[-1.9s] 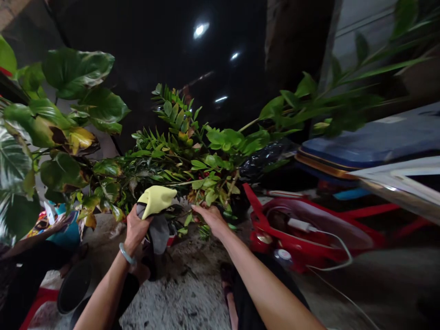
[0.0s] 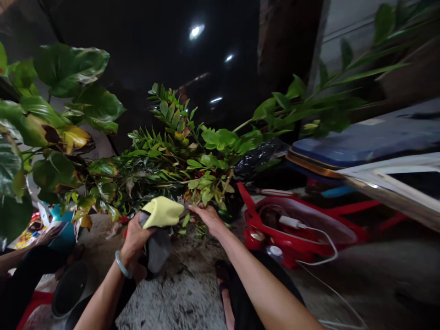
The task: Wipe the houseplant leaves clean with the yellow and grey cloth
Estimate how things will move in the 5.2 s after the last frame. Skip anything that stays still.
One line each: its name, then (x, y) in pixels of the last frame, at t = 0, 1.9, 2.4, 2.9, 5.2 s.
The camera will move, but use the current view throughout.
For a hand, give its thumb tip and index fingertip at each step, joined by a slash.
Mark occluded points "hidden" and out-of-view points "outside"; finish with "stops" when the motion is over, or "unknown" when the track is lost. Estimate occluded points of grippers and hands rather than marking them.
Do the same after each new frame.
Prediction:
yellow and grey cloth: (160, 223) (178, 241) (170, 227) (165, 230) (140, 198)
left hand: (155, 229)/(153, 217) (176, 244)/(177, 229) (168, 233)/(163, 221) (163, 235)/(160, 224) (137, 208)/(131, 197)

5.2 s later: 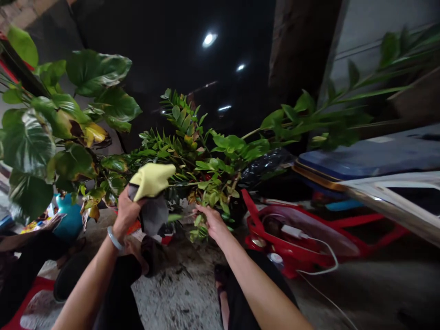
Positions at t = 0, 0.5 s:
yellow and grey cloth: (152, 191) (171, 226)
left hand: (149, 199)/(144, 189) (164, 229)/(165, 212)
right hand: (194, 205)/(197, 208) (203, 216)/(206, 217)

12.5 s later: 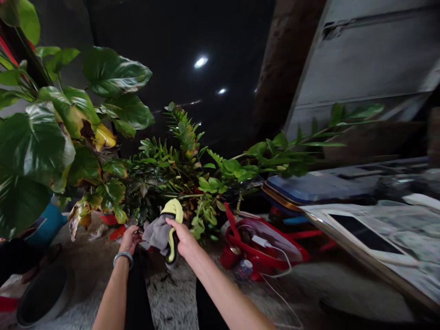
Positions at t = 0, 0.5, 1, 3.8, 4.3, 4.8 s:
yellow and grey cloth: (165, 227) (159, 235) (160, 233) (130, 241) (154, 234) (148, 223)
right hand: (166, 216)/(166, 218) (159, 232)/(155, 222) (162, 236)/(159, 222) (135, 252)/(130, 234) (153, 228)/(156, 222) (145, 226)/(146, 216)

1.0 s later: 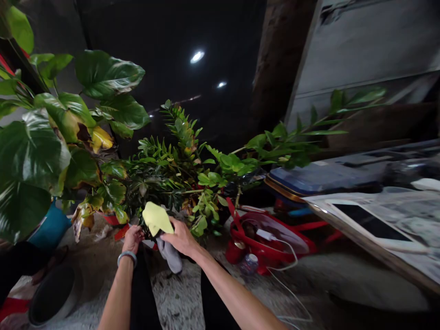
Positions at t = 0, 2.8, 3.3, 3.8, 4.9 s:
yellow and grey cloth: (161, 231) (131, 240) (154, 232) (147, 222) (160, 196)
right hand: (162, 234)/(159, 221) (136, 250)/(130, 233) (153, 226)/(156, 221) (145, 225)/(145, 215) (156, 206)/(161, 197)

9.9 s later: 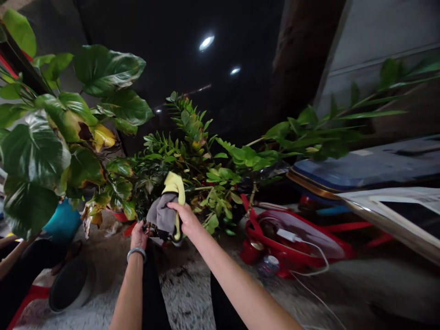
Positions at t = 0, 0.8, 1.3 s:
yellow and grey cloth: (168, 205) (130, 219) (137, 222)
right hand: (166, 208)/(169, 206) (133, 228)/(132, 213) (139, 234)/(136, 218)

